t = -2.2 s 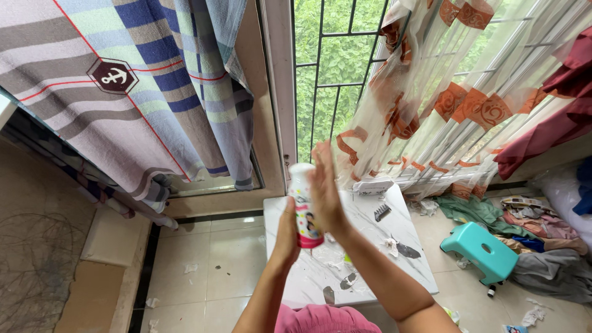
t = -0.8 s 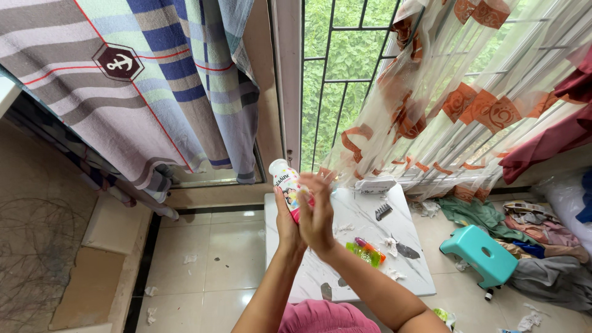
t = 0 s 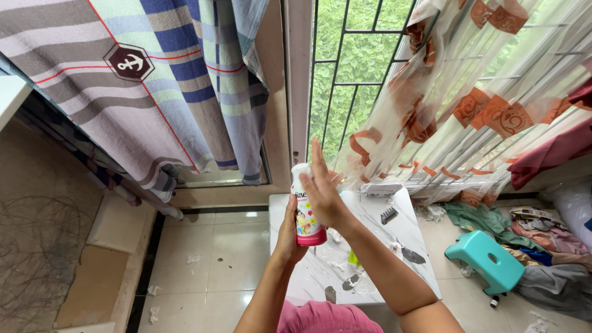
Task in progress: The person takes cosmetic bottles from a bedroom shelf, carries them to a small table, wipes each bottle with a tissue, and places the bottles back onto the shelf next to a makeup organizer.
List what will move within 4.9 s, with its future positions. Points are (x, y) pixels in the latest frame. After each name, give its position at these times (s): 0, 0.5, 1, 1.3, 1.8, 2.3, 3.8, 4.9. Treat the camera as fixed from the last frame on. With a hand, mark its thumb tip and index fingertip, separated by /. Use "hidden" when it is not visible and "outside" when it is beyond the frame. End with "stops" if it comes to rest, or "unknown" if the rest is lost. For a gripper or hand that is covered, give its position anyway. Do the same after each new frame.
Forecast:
white powder bottle with pink base: (307, 207) (277, 193) (231, 180) (238, 189) (246, 216) (255, 210) (300, 172) (35, 209)
left hand: (289, 197)/(310, 192) (265, 184)/(280, 179) (215, 180)/(241, 171) (218, 185)/(240, 176) (246, 202)/(249, 186) (244, 202)/(260, 187) (304, 174)/(291, 162) (49, 224)/outside
right hand: (297, 183)/(310, 147) (269, 179)/(287, 146) (233, 199)/(237, 171) (261, 170)/(254, 151) (218, 170)/(211, 153) (242, 155)/(222, 155) (324, 187)/(311, 193) (66, 234)/(59, 194)

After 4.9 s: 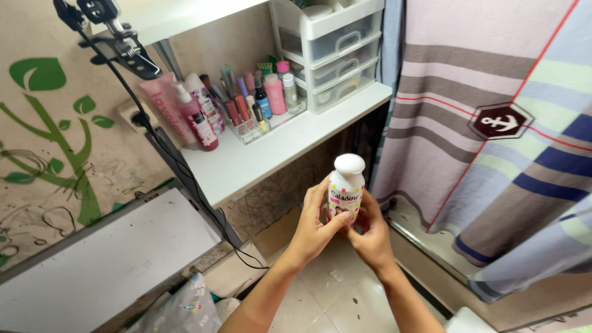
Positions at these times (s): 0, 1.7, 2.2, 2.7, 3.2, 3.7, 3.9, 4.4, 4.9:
white powder bottle with pink base: (345, 192) hidden outside hidden hidden hidden hidden hidden hidden

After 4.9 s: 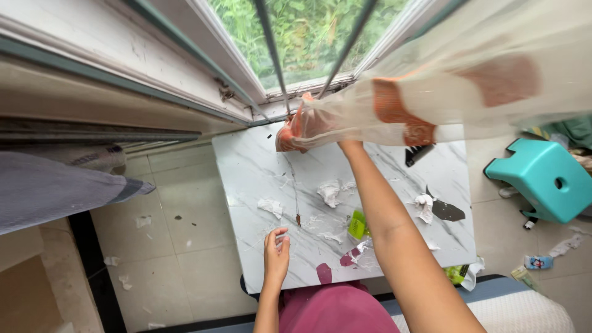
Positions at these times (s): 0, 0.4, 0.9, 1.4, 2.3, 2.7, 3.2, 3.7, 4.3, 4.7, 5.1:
blue glass perfume bottle: hidden (349, 154) (246, 239) (252, 251) hidden hidden outside outside outside outside outside
gold perfume cap: hidden (365, 152) (237, 222) (238, 209) hidden hidden hidden hidden hidden outside hidden
crumpled white tissue: (269, 207) (269, 207) (278, 218) (292, 235) hidden hidden hidden hidden hidden outside outside
left hand: (288, 235)/(286, 227) (306, 217)/(300, 204) (261, 236)/(250, 232) (231, 248)/(263, 242) unknown
right hand: (332, 104)/(334, 89) (344, 148)/(362, 139) (267, 216)/(252, 202) (301, 237)/(297, 221) unknown

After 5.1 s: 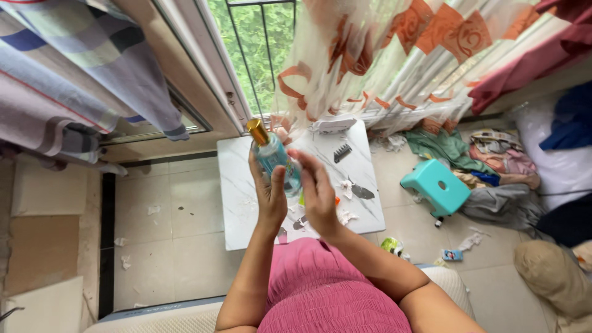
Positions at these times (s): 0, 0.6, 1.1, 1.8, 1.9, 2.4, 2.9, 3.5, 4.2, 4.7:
blue glass perfume bottle: (277, 166) (269, 169) (279, 182) (275, 204) (275, 194) (279, 213) (270, 205) (262, 212) (264, 199) (274, 202)
gold perfume cap: (258, 131) (267, 134) (263, 134) (268, 139) (268, 141) (273, 150) (278, 161) (275, 165) (255, 169) hidden
crumpled white tissue: (293, 165) (291, 157) (290, 150) hidden hidden hidden hidden hidden (266, 189) (259, 190)
left hand: (281, 167)/(264, 140) (260, 170)/(269, 146) (258, 178)/(272, 155) (251, 174)/(276, 162) (254, 175)/(278, 162) (280, 192)/(286, 169) (287, 206)/(281, 172) (279, 211)/(254, 155) (287, 193)/(259, 165) (296, 200)/(270, 172)
right hand: (300, 177)/(296, 156) (264, 196)/(275, 148) (296, 189)/(291, 161) (265, 214)/(255, 172) (266, 205)/(264, 158) (265, 182)/(255, 181) (262, 159)/(274, 160) (277, 171)/(269, 153) (282, 191)/(273, 176) (277, 203)/(269, 198)

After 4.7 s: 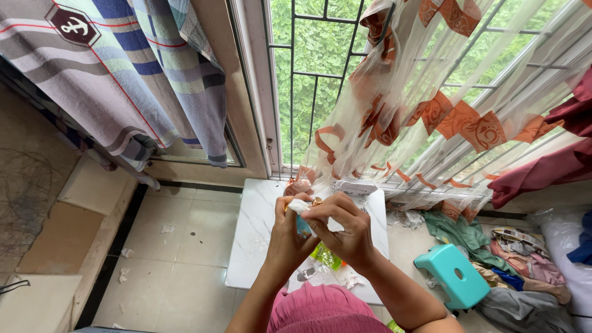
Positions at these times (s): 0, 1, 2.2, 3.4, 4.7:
blue glass perfume bottle: (303, 225) (296, 250) (138, 242) (181, 207) (218, 224)
crumpled white tissue: (298, 205) (304, 221) (132, 226) (186, 198) (220, 200)
left hand: (322, 229)/(307, 198) (315, 243)/(306, 211) (157, 236)/(138, 210) (199, 208)/(182, 182) (233, 209)/(224, 191)
right hand: (309, 221)/(305, 213) (318, 221)/(308, 222) (151, 224)/(126, 223) (199, 194)/(186, 191) (230, 201)/(219, 193)

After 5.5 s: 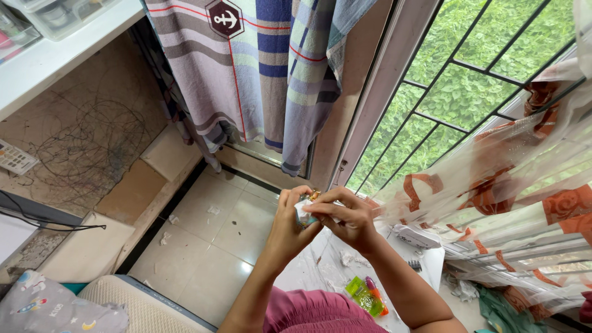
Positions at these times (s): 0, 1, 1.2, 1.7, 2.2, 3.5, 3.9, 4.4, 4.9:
blue glass perfume bottle: (305, 218) (309, 208) (319, 200) (342, 200) (348, 215) (357, 207) (387, 193) (312, 218) (280, 211)
gold perfume cap: hidden (298, 191) (301, 195) (278, 185) (266, 183) (264, 177) (264, 159) (277, 181) (256, 165)
crumpled white tissue: (302, 209) (327, 196) (344, 185) (363, 187) (361, 214) (375, 201) (420, 173) (333, 193) (289, 188)
left hand: (319, 219)/(307, 189) (326, 218)/(301, 179) (328, 222)/(306, 180) (270, 180)/(277, 177) (260, 175)/(263, 174) (259, 168)/(263, 171) (258, 164)/(263, 142) (281, 183)/(275, 170) (252, 171)/(254, 154)
right hand: (318, 213)/(313, 206) (311, 203)/(309, 190) (327, 182)/(325, 171) (326, 202)/(340, 160) (334, 226)/(331, 205) (347, 224)/(342, 190) (377, 181)/(411, 138) (301, 207)/(312, 172) (261, 208)/(272, 166)

